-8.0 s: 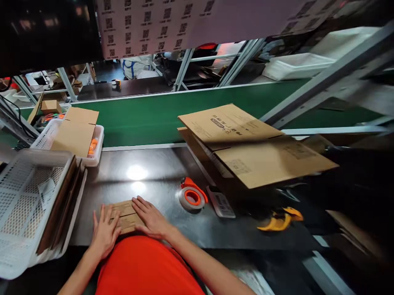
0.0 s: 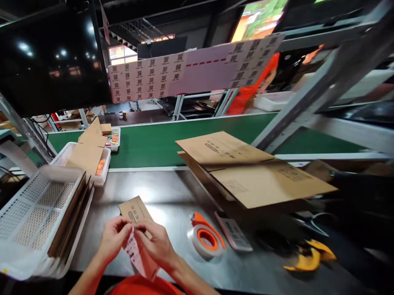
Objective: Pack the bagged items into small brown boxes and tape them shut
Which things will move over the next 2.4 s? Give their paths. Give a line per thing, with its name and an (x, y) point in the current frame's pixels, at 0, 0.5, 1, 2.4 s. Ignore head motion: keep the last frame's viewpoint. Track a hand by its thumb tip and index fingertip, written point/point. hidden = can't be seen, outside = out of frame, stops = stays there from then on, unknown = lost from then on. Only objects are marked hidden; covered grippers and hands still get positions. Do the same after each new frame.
small brown cardboard box: (137, 216) (137, 216) (137, 216) (140, 231)
white shipping label: (139, 253) (136, 241) hidden (138, 224)
left hand: (134, 225)/(133, 226) (135, 229)/(133, 235) unknown
right hand: (135, 229)/(133, 231) (136, 230)/(135, 234) (137, 228)/(142, 231) (132, 223)/(127, 215)

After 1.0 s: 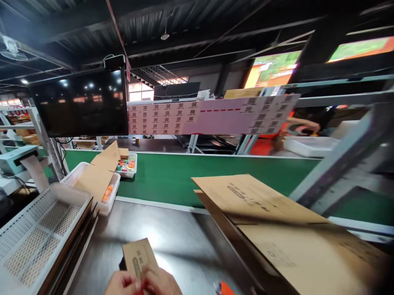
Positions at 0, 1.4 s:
small brown cardboard box: (139, 259) (143, 289)
right hand: (140, 283)/(145, 290) (134, 273)/(128, 260)

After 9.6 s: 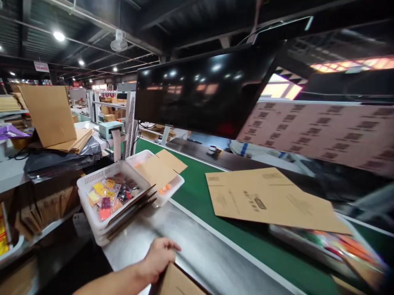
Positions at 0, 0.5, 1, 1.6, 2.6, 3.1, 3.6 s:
small brown cardboard box: (177, 284) outside outside outside outside outside outside
left hand: (179, 259)/(180, 250) (170, 275)/(182, 267) (173, 288)/outside outside unknown

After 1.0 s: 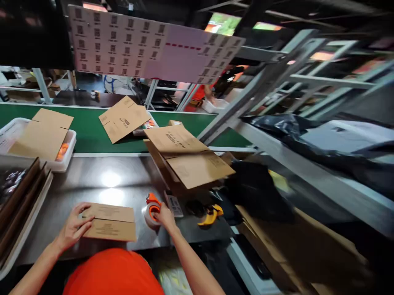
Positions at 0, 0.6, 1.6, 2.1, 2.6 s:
small brown cardboard box: (110, 223) (102, 224) (98, 225) (103, 224) (108, 226)
orange tape dispenser: (138, 216) (110, 223) (105, 224) (104, 222) (110, 224)

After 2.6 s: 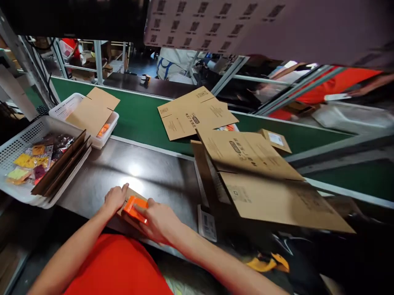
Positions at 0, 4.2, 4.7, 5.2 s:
orange tape dispenser: (137, 210) (182, 208) stops
pink printed packet: hidden (88, 200) (104, 223) (109, 219)
left hand: (128, 185)/(124, 195) (78, 194)/(84, 190) (101, 213)/(105, 202) unknown
right hand: (142, 221)/(139, 213) (103, 194)/(109, 173) (119, 208)/(116, 209) (121, 210)/(113, 211)

